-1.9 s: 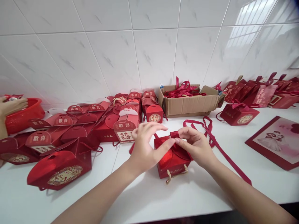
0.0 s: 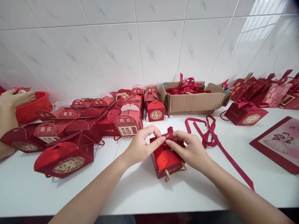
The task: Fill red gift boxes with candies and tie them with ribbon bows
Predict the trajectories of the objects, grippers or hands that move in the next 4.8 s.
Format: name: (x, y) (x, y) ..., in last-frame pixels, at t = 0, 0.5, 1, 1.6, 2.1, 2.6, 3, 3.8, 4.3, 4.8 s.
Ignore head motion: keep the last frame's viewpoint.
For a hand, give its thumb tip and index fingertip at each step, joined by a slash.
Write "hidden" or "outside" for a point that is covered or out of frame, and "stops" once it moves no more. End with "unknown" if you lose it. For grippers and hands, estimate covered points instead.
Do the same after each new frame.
red satin ribbon: (167, 136) (166, 138) (166, 140) (168, 142) (166, 141) (167, 145) (167, 146) (166, 148) (163, 150) (164, 152)
left hand: (165, 139)/(160, 144) (165, 145)/(166, 144) (164, 145)/(165, 145) (162, 143)/(165, 145) (163, 142)/(160, 142) (161, 144)/(163, 146) (161, 145)/(163, 147) (162, 144)/(165, 144) (161, 143)/(167, 143) (157, 138)/(164, 139)
right hand: (167, 141)/(172, 144) (167, 142)/(173, 137) (169, 144)/(167, 140) (170, 142)/(169, 145) (168, 140)/(167, 150) (175, 141)/(169, 135) (178, 144)/(171, 136) (173, 147)/(165, 143) (182, 148)/(164, 155) (179, 152)/(163, 159)

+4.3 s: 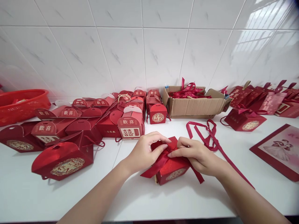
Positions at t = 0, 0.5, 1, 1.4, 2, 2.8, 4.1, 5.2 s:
red gift box with gold rope handles: (171, 163) (168, 162) (166, 161) (167, 162) (165, 162) (164, 164) (167, 169) (192, 127)
red satin ribbon: (167, 153) (166, 153) (169, 151) (170, 151) (167, 153) (167, 154) (172, 158) (193, 114)
left hand: (165, 145)/(172, 146) (161, 140)/(168, 142) (165, 146)/(163, 146) (170, 154)/(164, 155) (171, 158)/(161, 148) (170, 150)/(151, 151) (173, 155)/(150, 151) (148, 130)/(147, 132)
right hand: (186, 151)/(169, 158) (184, 155)/(167, 162) (180, 155)/(178, 147) (182, 148)/(180, 148) (184, 156)/(169, 152) (188, 148)/(184, 153) (187, 148)/(191, 154) (200, 135)/(209, 105)

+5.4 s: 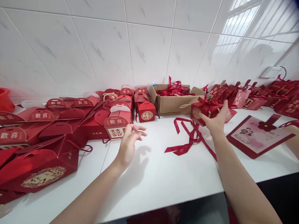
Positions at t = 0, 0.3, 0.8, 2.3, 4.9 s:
red gift box with gold rope handles: (205, 113) (217, 119) (226, 114) stops
red satin ribbon: (206, 104) (219, 110) (229, 104) stops
pinkish-red gift box with red cord handles: (118, 124) (118, 124) (118, 124) (163, 153) (166, 148)
left hand: (140, 133)/(136, 133) (141, 134)/(136, 135) (142, 134)/(137, 135) (165, 167)/(165, 134) (156, 145)/(162, 132)
right hand: (198, 115)/(223, 101) (206, 116)/(213, 113) (192, 122)/(194, 121) (170, 150)/(159, 138) (174, 132)/(163, 129)

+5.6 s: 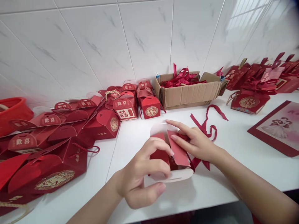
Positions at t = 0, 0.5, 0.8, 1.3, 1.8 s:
pinkish-red gift box with red cord handles: (172, 152) (164, 155) (158, 147) stops
red satin ribbon: (209, 124) (189, 158) (176, 128) (193, 90) (168, 129)
left hand: (166, 187)/(172, 180) (151, 148)/(164, 145) (145, 131)/(154, 125) (145, 96)/(149, 91) (170, 117)/(163, 101)
right hand: (173, 138)/(165, 122) (175, 137)/(171, 147) (177, 111)/(171, 113) (242, 63)/(244, 48) unknown

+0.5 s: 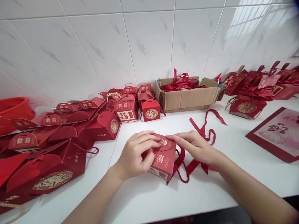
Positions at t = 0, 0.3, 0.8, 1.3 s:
pinkish-red gift box with red cord handles: (162, 157) (156, 149) stops
red satin ribbon: (187, 161) (175, 130) (191, 94) (166, 131)
left hand: (150, 150)/(162, 147) (144, 132)/(153, 127) (146, 99)/(149, 94) (168, 120)/(162, 104)
right hand: (173, 139)/(169, 150) (175, 114)/(170, 115) (234, 72)/(236, 59) unknown

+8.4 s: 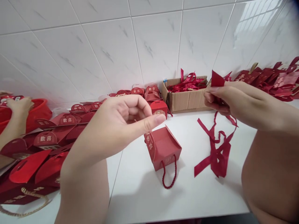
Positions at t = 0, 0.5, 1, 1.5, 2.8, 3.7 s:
red satin ribbon: hidden (221, 144) (216, 145) (214, 141) (202, 146) (169, 131)
left hand: (161, 116)/(151, 124) (162, 123)/(157, 127) (163, 132)/(164, 134) (166, 138)/(166, 139) (166, 130)/(165, 135) (152, 126)/(147, 136)

